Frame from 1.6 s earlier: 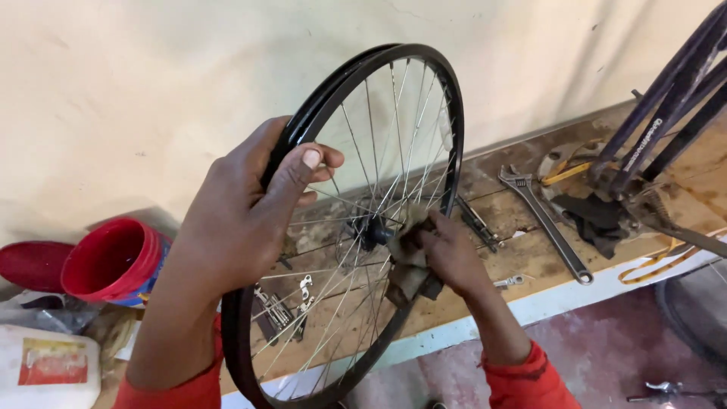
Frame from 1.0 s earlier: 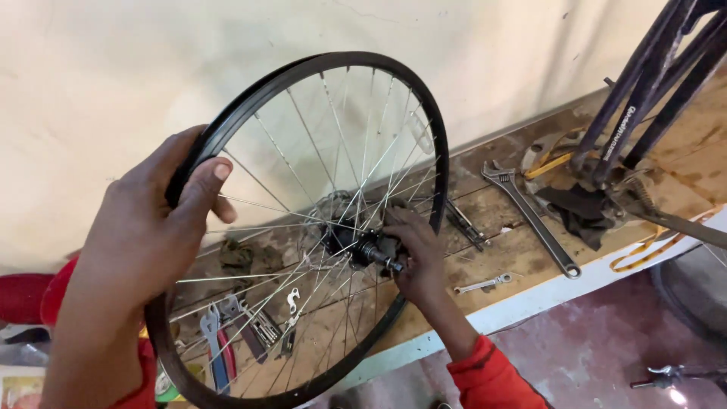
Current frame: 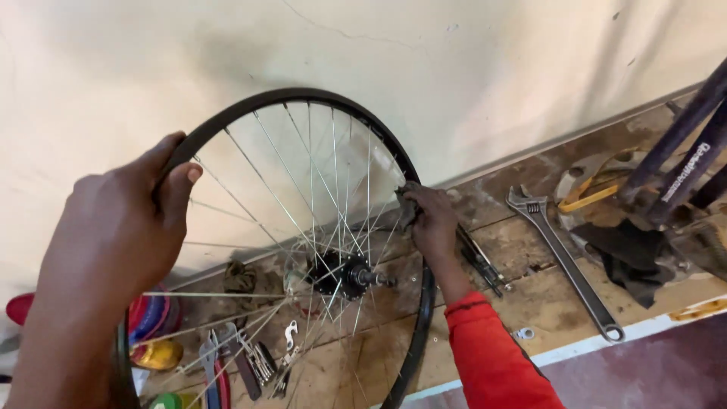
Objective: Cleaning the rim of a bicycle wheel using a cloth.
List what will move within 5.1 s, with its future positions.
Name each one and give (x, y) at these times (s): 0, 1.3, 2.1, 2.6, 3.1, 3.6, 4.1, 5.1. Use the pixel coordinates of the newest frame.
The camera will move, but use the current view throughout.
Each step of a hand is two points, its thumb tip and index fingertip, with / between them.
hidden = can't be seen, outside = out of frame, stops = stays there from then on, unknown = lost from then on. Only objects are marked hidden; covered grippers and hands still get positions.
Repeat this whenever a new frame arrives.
black bicycle wheel with disc rotor: (304, 270) (326, 287) (328, 296) (320, 301) (323, 304) (310, 297) (306, 289) (291, 365)
olive-grey cleaning cloth: (408, 207) (399, 312) (399, 327) (392, 352) (417, 357) (397, 333) (392, 325) (430, 407)
left hand: (189, 172)/(179, 143) (240, 147)/(226, 130) (260, 143)/(231, 104) (254, 148)/(239, 122) (238, 153)/(229, 126) (201, 161)/(198, 136) (180, 179)/(173, 157) (150, 270)/(143, 254)
right hand: (428, 228)/(408, 197) (389, 322)/(391, 301) (389, 331)/(397, 325) (387, 352)/(392, 338) (417, 353)/(421, 342) (402, 342)/(402, 326) (391, 349)/(380, 332) outside

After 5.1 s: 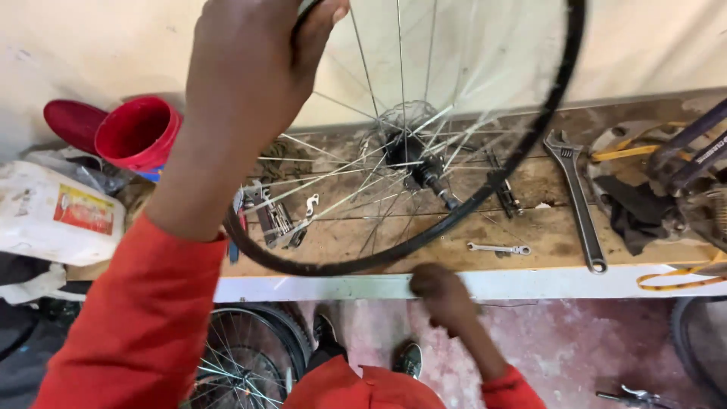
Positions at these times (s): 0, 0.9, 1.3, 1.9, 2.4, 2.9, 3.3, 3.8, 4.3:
black bicycle wheel with disc rotor: (403, 136) (228, 191) (208, 189) (322, 208) (348, 212) (344, 208) (347, 207) (354, 209) (369, 211)
olive-grey cleaning cloth: (427, 282) (335, 336) (251, 245) (368, 246) (390, 266) (365, 299) (372, 308) (376, 260) (390, 276)
left hand: outside (246, 284)/(267, 185) (155, 211)/(156, 159) (239, 253)/(220, 229) (268, 268)/(269, 251) (296, 287)/(313, 277) (302, 300)/(309, 291) (312, 305)/(315, 296) (316, 307)/(322, 293)
right hand: (430, 300)/(411, 292) (270, 350)/(292, 355) (233, 284)/(245, 240) (369, 253)/(367, 233) (356, 240)/(354, 227) (343, 308)/(332, 293) (341, 309)/(336, 299) (383, 246)/(395, 237) (386, 283)/(403, 277)

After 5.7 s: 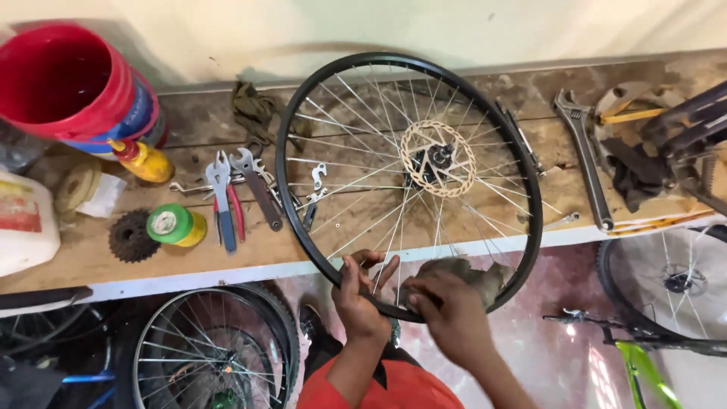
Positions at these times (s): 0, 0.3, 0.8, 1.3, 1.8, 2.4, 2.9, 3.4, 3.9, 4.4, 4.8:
black bicycle wheel with disc rotor: (415, 176) (418, 180) (421, 179) (417, 179) (417, 182) (408, 177) (406, 167) (411, 166) (408, 168) (416, 168) (410, 152)
olive-grey cleaning cloth: (460, 279) (467, 226) (455, 215) (479, 212) (444, 232) (436, 230) (462, 256) (430, 223) (442, 213) (473, 229) (448, 204)
left hand: (346, 258)/(368, 285) (351, 262)/(375, 284) (422, 283)/(430, 272) (420, 291)/(422, 278) (443, 309)/(428, 304) (437, 303)/(425, 312) (447, 295)/(434, 286) (352, 260)/(343, 247) (426, 289)/(417, 269) (446, 292)/(426, 278) (383, 266)/(382, 245)
right hand: (413, 295)/(406, 285) (449, 225)/(448, 206) (453, 199)/(455, 193) (471, 218)/(462, 211) (438, 233)/(448, 232) (438, 232)/(435, 232) (475, 283)/(469, 276) (439, 217)/(433, 216) (427, 211)/(419, 201) (474, 248)/(472, 237) (390, 215)/(399, 188)

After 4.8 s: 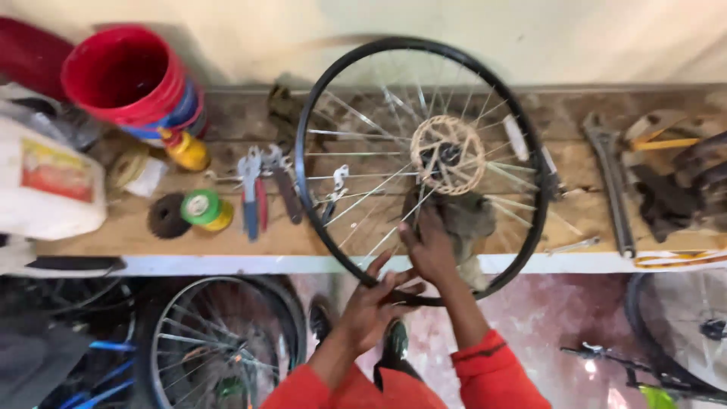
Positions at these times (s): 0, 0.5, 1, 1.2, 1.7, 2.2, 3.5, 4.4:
black bicycle wheel with disc rotor: (426, 168) (424, 176) (423, 181) (424, 180) (425, 176) (426, 174) (427, 182) (431, 183)
olive-grey cleaning cloth: (460, 222) (456, 257) (476, 234) (476, 243) (419, 246) (451, 248) (452, 234) (462, 261)
left hand: (391, 274)/(393, 255) (401, 279)/(406, 259) (438, 300)/(432, 273) (443, 292)/(449, 280) (375, 265)/(379, 241) (420, 289)/(411, 255) (429, 291)/(431, 271) (429, 284)/(443, 264)
right hand: (403, 227)/(414, 202) (433, 294)/(426, 285) (438, 209)/(431, 218) (441, 247)/(445, 234) (438, 238)/(423, 224) (417, 267)/(413, 256) (452, 230)/(444, 239) (442, 275)/(452, 240)

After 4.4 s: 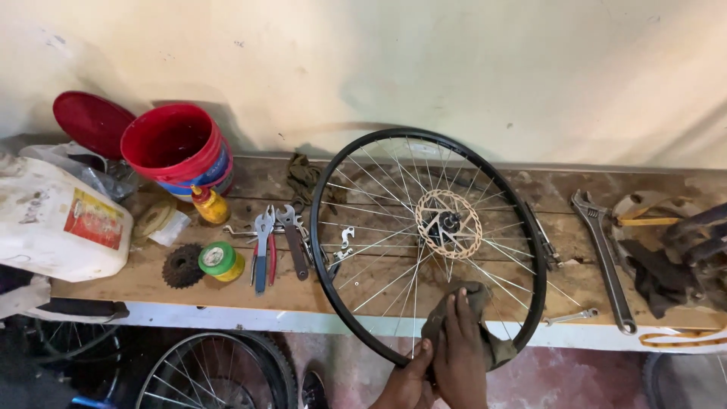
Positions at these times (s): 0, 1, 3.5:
olive-grey cleaning cloth: (460, 318) (435, 299) (478, 300)
left hand: (428, 339)/(443, 320) (432, 344)/(449, 347) (461, 350)/(459, 337)
right hand: (441, 331)/(451, 297) (442, 285)/(442, 272) (459, 314)/(456, 294)

